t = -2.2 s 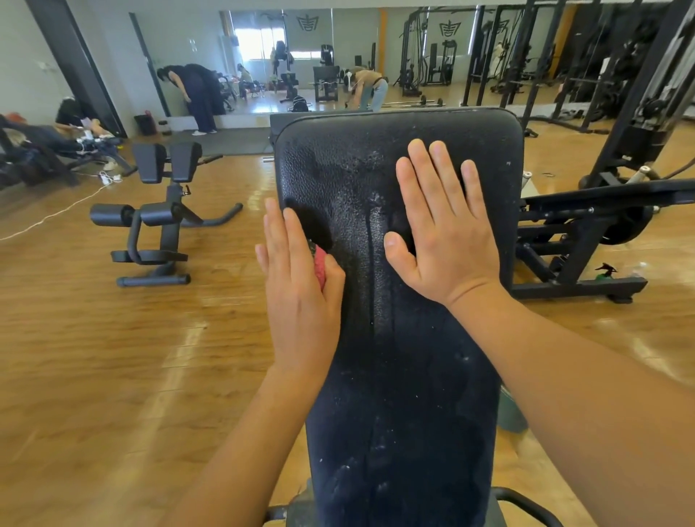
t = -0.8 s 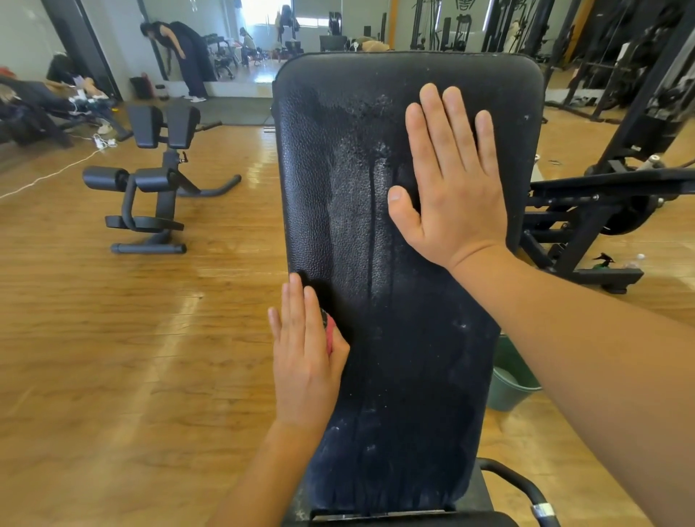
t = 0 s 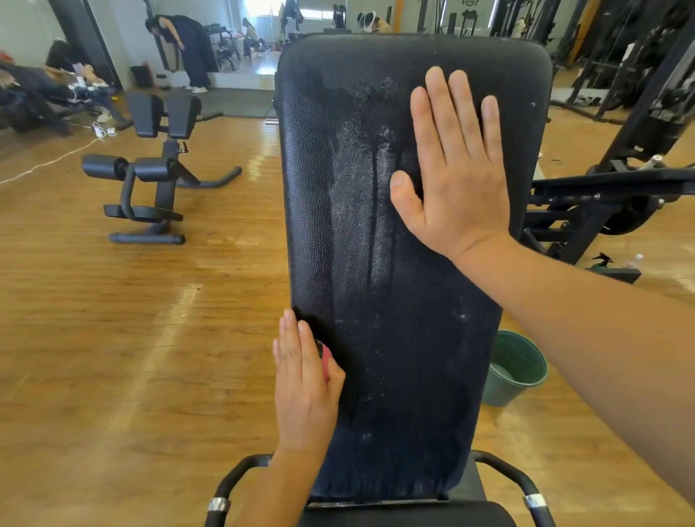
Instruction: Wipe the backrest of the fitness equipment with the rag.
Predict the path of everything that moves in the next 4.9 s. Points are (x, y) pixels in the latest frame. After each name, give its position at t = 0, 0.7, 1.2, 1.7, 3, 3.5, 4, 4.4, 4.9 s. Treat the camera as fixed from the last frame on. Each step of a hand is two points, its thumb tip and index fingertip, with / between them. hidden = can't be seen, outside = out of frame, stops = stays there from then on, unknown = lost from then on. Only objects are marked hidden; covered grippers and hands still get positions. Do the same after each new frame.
pink and black rag: (325, 360) (325, 356) (328, 398) (321, 415) (319, 457) (323, 479) (322, 483) (321, 483) (326, 497)
left hand: (321, 351)/(299, 319) (319, 346)/(299, 314) (328, 387)/(303, 358) (323, 404)/(295, 374) (325, 449)/(294, 415) (328, 475)/(296, 440) (326, 475)/(293, 445) (324, 474)/(293, 443) (325, 491)/(293, 467)
right hand: (404, 161)/(430, 84) (393, 310)/(409, 258) (394, 308)/(410, 257) (393, 308)/(410, 258) (395, 306)/(411, 256) (395, 308)/(412, 257) (398, 311)/(412, 261) (373, 413)/(381, 372) (371, 413)/(380, 374)

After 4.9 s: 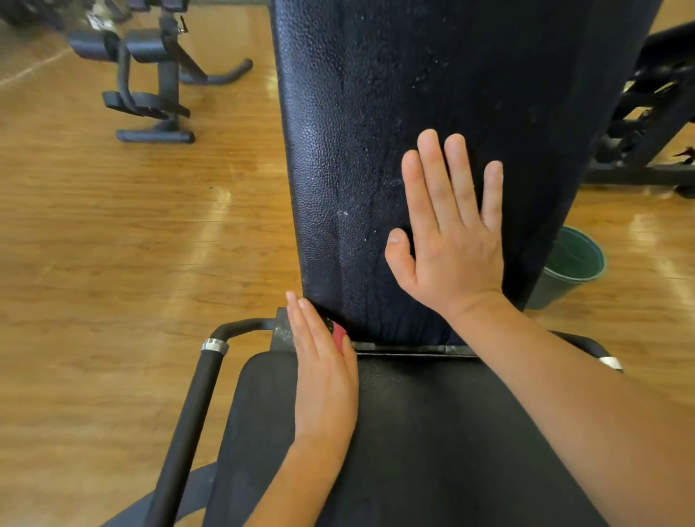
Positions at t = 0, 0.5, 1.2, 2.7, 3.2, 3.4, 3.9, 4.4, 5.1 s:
pink and black rag: (338, 335) (334, 322) (322, 322) outside outside outside outside outside outside
left hand: (337, 332)/(295, 296) (336, 322)/(296, 286) (323, 323)/(294, 281) unknown
right hand: (401, 218)/(419, 146) (401, 217)/(419, 144) (402, 217)/(420, 141) outside outside outside outside outside outside

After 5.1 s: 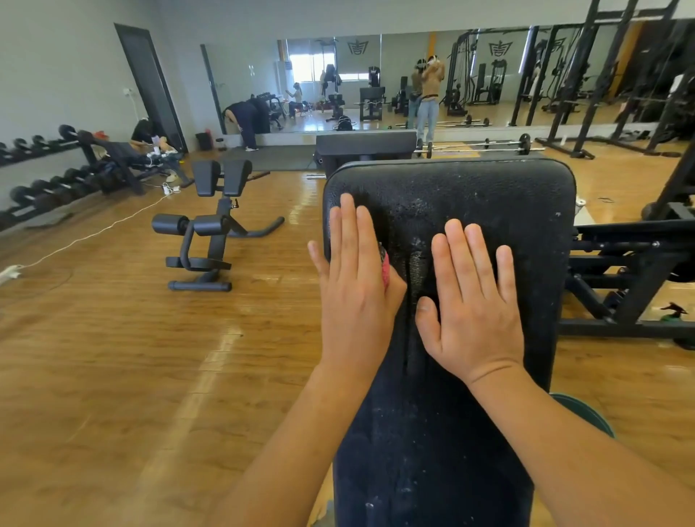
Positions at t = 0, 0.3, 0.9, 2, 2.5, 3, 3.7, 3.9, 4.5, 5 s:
pink and black rag: (384, 266) (385, 306) (390, 324) (390, 328) (390, 399) (390, 388) (387, 389) (386, 396) (382, 416) (381, 418)
left hand: (377, 264)/(352, 209) (380, 295)/(359, 245) (382, 317)/(363, 268) (380, 317)/(365, 271) (381, 387)/(367, 344) (378, 377)/(368, 337) (376, 371)/(366, 329) (375, 418)/(367, 378) (371, 406)/(360, 371) (370, 404)/(360, 373)
right hand: (428, 290)/(446, 230) (427, 289)/(445, 230) (427, 289)/(445, 231) (427, 288)/(445, 230) (428, 289)/(446, 231) (429, 289)/(448, 231) (430, 289)/(450, 231) (430, 289)/(449, 231) (431, 289)/(450, 232) (456, 447)/(460, 395)

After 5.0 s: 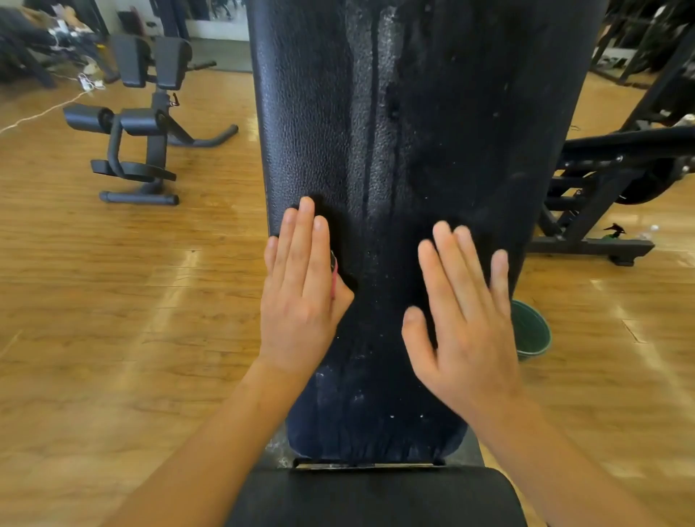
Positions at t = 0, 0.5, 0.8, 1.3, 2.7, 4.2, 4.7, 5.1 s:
pink and black rag: (333, 274) (334, 272) (333, 327) (338, 319) (336, 349) hidden hidden hidden
left hand: (321, 262)/(307, 217) (319, 262)/(306, 217) (324, 311)/(314, 272) (329, 307)/(316, 270) (329, 332)/(316, 297) (330, 416)/(339, 389) (337, 440)/(343, 414) (338, 436)/(340, 406)
right hand: (420, 302)/(432, 241) (391, 341)/(407, 293) (390, 340)/(406, 293) (389, 340)/(406, 294) (389, 346)/(404, 297) (391, 344)/(408, 295) stops

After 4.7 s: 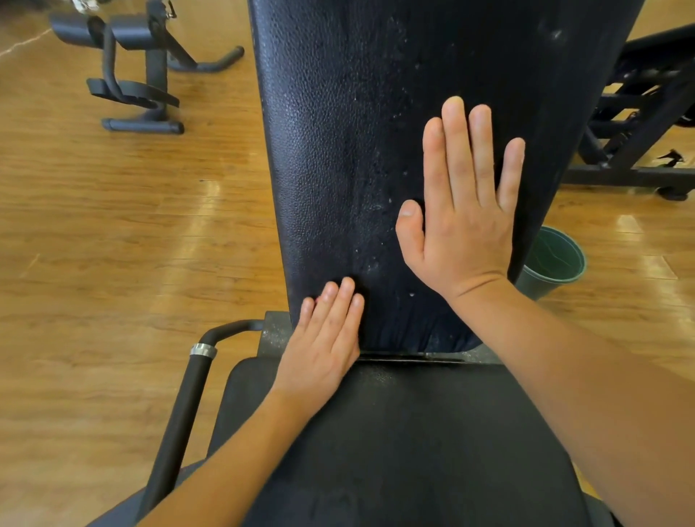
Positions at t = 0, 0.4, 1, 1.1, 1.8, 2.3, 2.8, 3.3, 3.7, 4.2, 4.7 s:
left hand: (347, 326)/(354, 291) (347, 318)/(350, 280) (347, 342)/(355, 302) (346, 341)/(353, 301) outside unknown
right hand: (418, 190)/(447, 114) (419, 189)/(447, 113) (417, 189)/(447, 109) (416, 190)/(446, 109) (440, 179)/(435, 149) (424, 186)/(430, 151) outside outside outside outside outside

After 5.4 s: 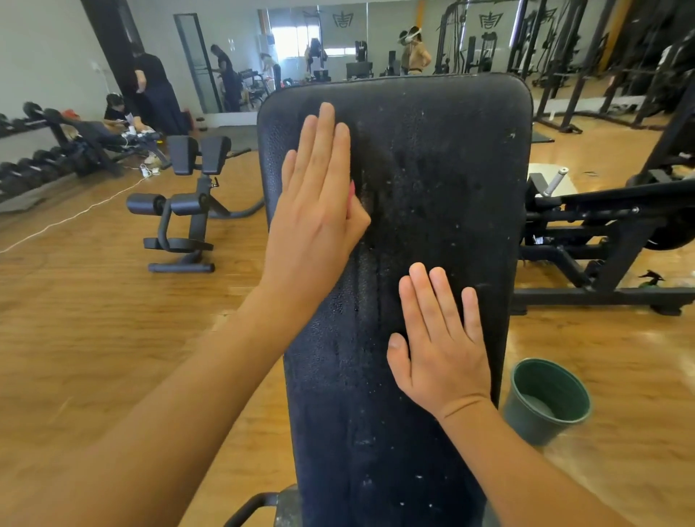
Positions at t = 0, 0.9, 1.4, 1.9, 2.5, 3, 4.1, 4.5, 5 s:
pink and black rag: (352, 191) (349, 245) hidden hidden hidden hidden (356, 364) (356, 365) hidden
left hand: (338, 189)/(328, 128) (335, 247)/(325, 196) (330, 236)/(320, 183) (335, 258)/(329, 206) (338, 285)/(334, 235) (343, 326)/(344, 283) (346, 363)/(335, 322) (347, 357)/(336, 317) (347, 383)/(345, 344)

